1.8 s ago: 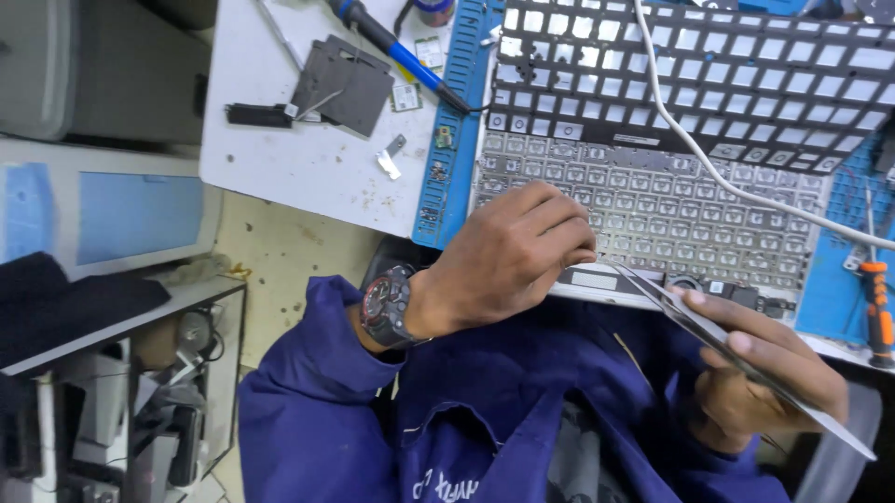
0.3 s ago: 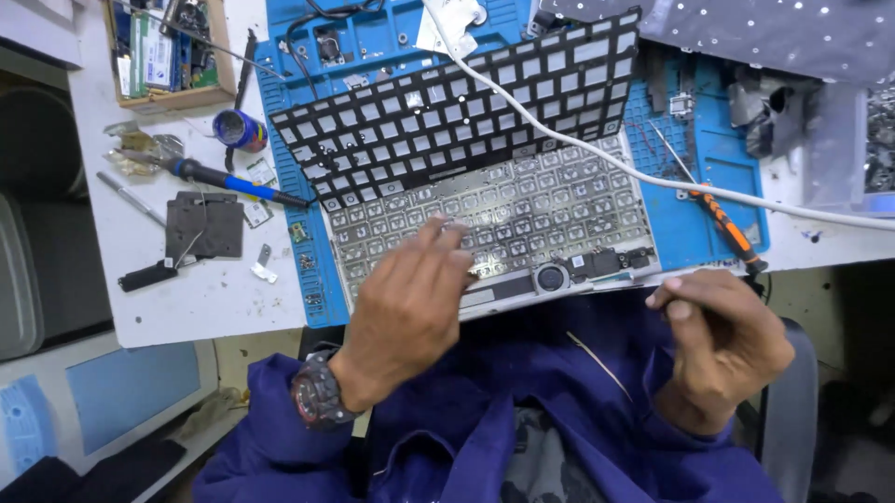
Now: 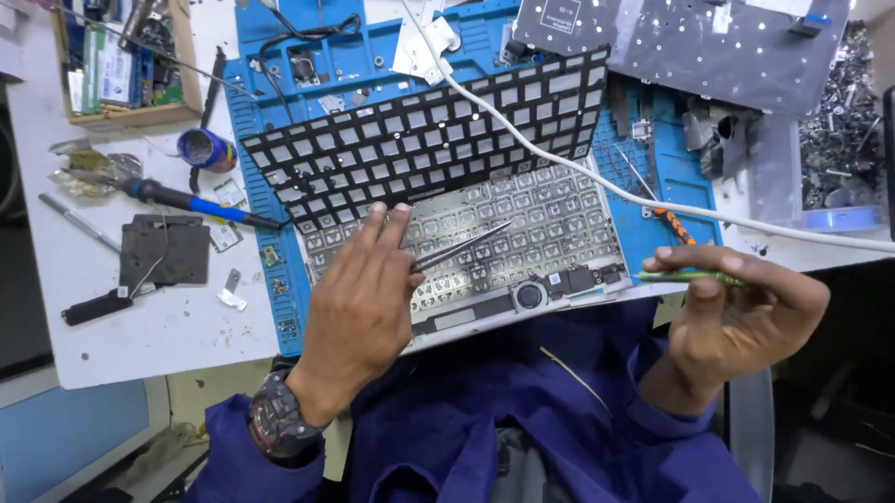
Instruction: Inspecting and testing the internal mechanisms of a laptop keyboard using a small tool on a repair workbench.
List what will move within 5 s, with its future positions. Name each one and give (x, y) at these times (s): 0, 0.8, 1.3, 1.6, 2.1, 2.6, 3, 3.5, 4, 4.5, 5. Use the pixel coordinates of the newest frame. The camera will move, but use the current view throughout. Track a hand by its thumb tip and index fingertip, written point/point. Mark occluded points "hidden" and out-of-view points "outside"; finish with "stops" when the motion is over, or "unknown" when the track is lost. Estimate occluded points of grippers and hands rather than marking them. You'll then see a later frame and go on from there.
metal tweezers: (441, 256) (436, 253) (434, 254) (432, 255) (426, 256) (425, 254) (427, 254) (422, 258) (427, 264) (538, 384) (673, 269)
green and silver precision screwdriver: (685, 277) (618, 165) (609, 173) (598, 177) (617, 175) (611, 180) (612, 174) (606, 183) (674, 203) (528, 390) (686, 299)
left hand: (415, 269)/(409, 275) (412, 263)/(405, 263) (412, 265)/(407, 261) (411, 266)/(404, 270) (401, 276)/(403, 277) (399, 272)/(402, 275) (399, 272)/(402, 275) (396, 275)/(400, 278) (401, 279)/(403, 277) (472, 358)/(482, 343) (450, 318)/(446, 274)
right hand: (708, 269)/(742, 263) (619, 169)/(668, 159) (594, 184)/(639, 163) (597, 179)/(620, 161) (604, 181)/(633, 164) (596, 184)/(629, 174) (615, 170)/(634, 138) (603, 190)/(610, 159) (662, 214)/(679, 177) (500, 384)/(485, 362) (647, 257)/(661, 243)

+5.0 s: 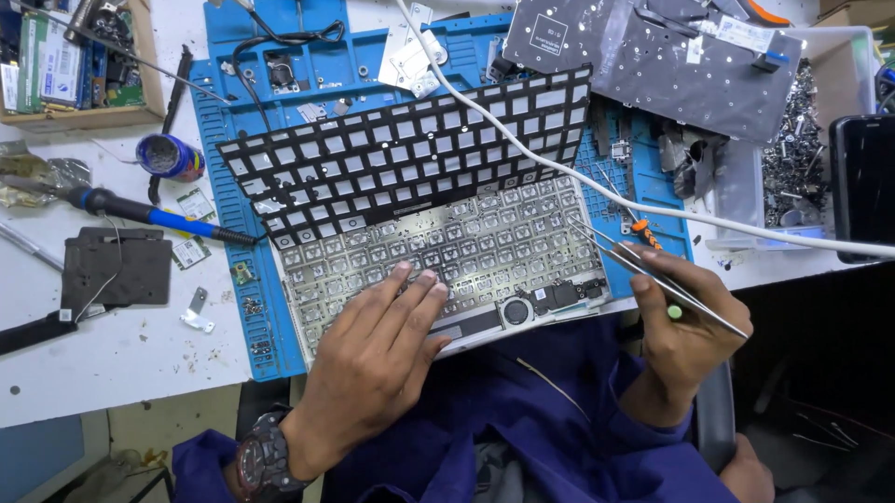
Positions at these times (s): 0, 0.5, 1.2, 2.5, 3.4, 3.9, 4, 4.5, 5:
metal tweezers: (661, 281) (650, 273) (551, 368) (580, 335) (572, 435) (405, 307) (375, 283) (383, 278) (387, 285)
green and silver precision screwdriver: (674, 310) (660, 298) (586, 398) (618, 366) (567, 443) (594, 327) (592, 339) (564, 372) (481, 255)
left hand: (448, 334)/(444, 289) (452, 330)/(443, 293) (445, 338)/(435, 296) (218, 331)/(248, 306) (504, 412)/(513, 383) (383, 293)/(386, 289) (360, 285)/(377, 277) (365, 285)/(373, 265) (369, 284)/(372, 272)
right hand: (637, 269)/(649, 256) (623, 261)/(636, 249) (534, 374)/(528, 360) (577, 350)/(572, 321) (531, 430)/(526, 406) (570, 319)/(569, 306) (563, 320)/(561, 312) (608, 399)/(603, 381) (537, 279)/(488, 265)

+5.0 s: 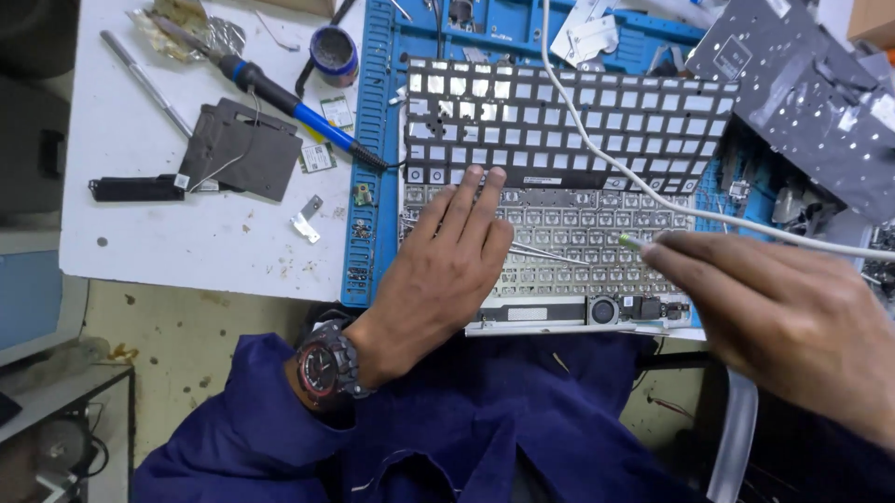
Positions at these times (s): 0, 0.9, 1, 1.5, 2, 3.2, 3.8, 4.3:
metal tweezers: (512, 247) (503, 262) (503, 262) (499, 258) (491, 261) (490, 259) (520, 285) (474, 288)
green and silver precision screwdriver: (636, 246) (617, 227) (617, 227) (612, 230) hidden (649, 246) (644, 298) (638, 312)
left hand: (498, 242)/(497, 231) (495, 244)/(493, 232) (491, 244)/(493, 232) (496, 238)/(496, 227) (497, 237)/(499, 225) (499, 242)/(502, 229) (580, 310)/(570, 276) (511, 302)/(530, 287)
right hand: (691, 285)/(644, 258) (663, 259)/(635, 229) (666, 261)/(635, 227) (622, 256)/(624, 228) (660, 245)/(628, 252) (665, 271)/(663, 261) (648, 319)/(658, 305) (654, 340)/(655, 316)

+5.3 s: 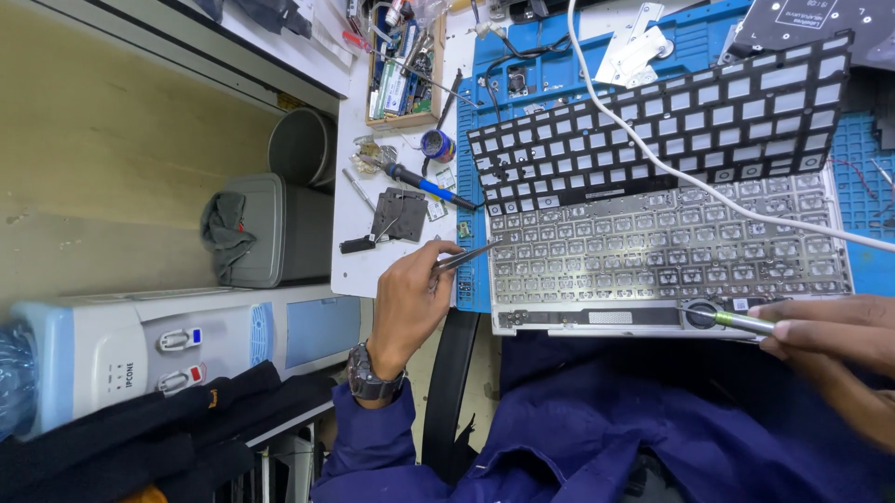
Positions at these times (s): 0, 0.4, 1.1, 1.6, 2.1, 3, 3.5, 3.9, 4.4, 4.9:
metal tweezers: (454, 261) (531, 333) (613, 279) stops
green and silver precision screwdriver: (744, 323) (661, 461) (767, 205) (689, 193) (689, 195) (684, 194) (694, 200) (714, 196) (671, 265) (619, 351)
left hand: (446, 271)/(458, 251) (521, 344)/(543, 332) (590, 244)/(645, 209) (586, 242)/(641, 207) (588, 241)/(639, 205) (588, 243)/(638, 205) (590, 244)/(638, 206) (586, 243)/(642, 207) (598, 262)/(651, 210) (601, 271)/(650, 212)
right hand: (781, 359)/(773, 329) (641, 456)/(650, 422) (810, 216)/(783, 206) (723, 204)/(699, 192) (723, 211)/(700, 191) (706, 210)/(694, 191) (693, 212)/(750, 210) (696, 212)/(763, 188) (720, 206)/(717, 209) (712, 220)/(720, 206)

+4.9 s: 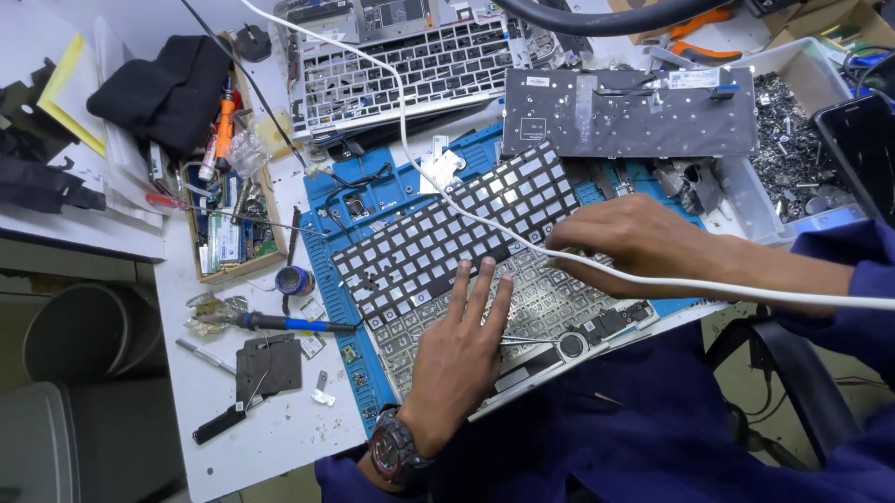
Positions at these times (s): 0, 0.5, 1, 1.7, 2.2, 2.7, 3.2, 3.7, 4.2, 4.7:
metal tweezers: (503, 340) (503, 340) (505, 328) (552, 336) (626, 344) (627, 289) (624, 286) (603, 335) (605, 356) (630, 312)
green and silver precision screwdriver: (552, 390) outside (641, 357) (631, 362) (627, 363) (620, 308) (614, 305) (610, 352) (612, 373) (656, 335)
left hand: (493, 334)/(509, 274) (494, 319)/(505, 279) (510, 313)/(505, 271) (520, 328)/(516, 302) (541, 340)/(529, 302) (516, 323)/(492, 265) (517, 323)/(491, 266) (502, 308)/(495, 283) (500, 312)/(497, 309) (391, 356)/(387, 358)
right hand: (557, 265)/(556, 254) outside (585, 389)/(568, 326) (580, 340)/(568, 326) (571, 342)/(566, 322) (573, 281)/(577, 262) (571, 278)/(571, 261) (567, 331)/(555, 314) (561, 350)/(555, 332) (604, 312)/(597, 295)

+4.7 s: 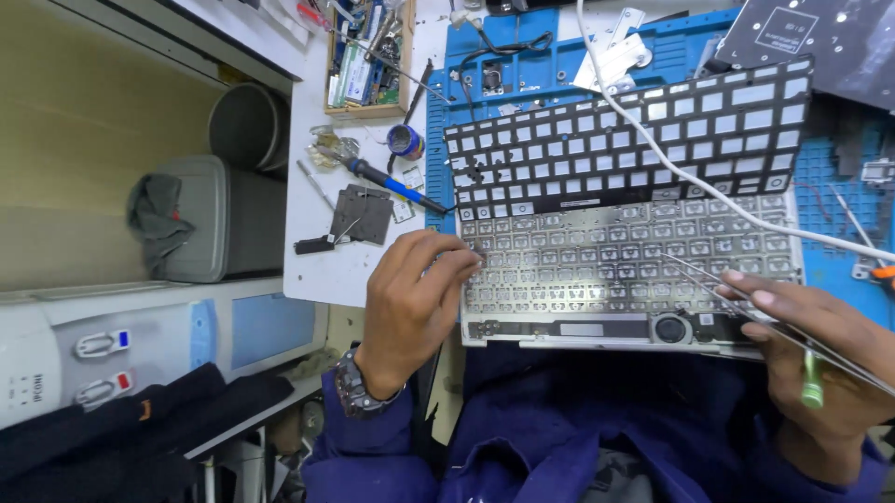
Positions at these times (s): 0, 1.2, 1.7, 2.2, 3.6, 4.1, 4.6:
metal tweezers: (783, 330) (769, 321) (686, 419) (619, 394) (596, 380) stops
green and silver precision screwdriver: (811, 377) (802, 375) (682, 436) (642, 299) (580, 240) (573, 228) (582, 227)
left hand: (474, 260)/(470, 261) (438, 271)/(443, 254) (615, 367)/(641, 338) (599, 369)/(587, 360) (573, 360)/(575, 351) (579, 362)/(579, 353) (583, 360)/(577, 352)
right hand: (749, 318)/(753, 295) (743, 326)/(750, 299) (633, 405)/(624, 371) (620, 301)/(618, 276) (567, 245)/(587, 234) (554, 238)/(568, 200) (572, 222)/(564, 214)

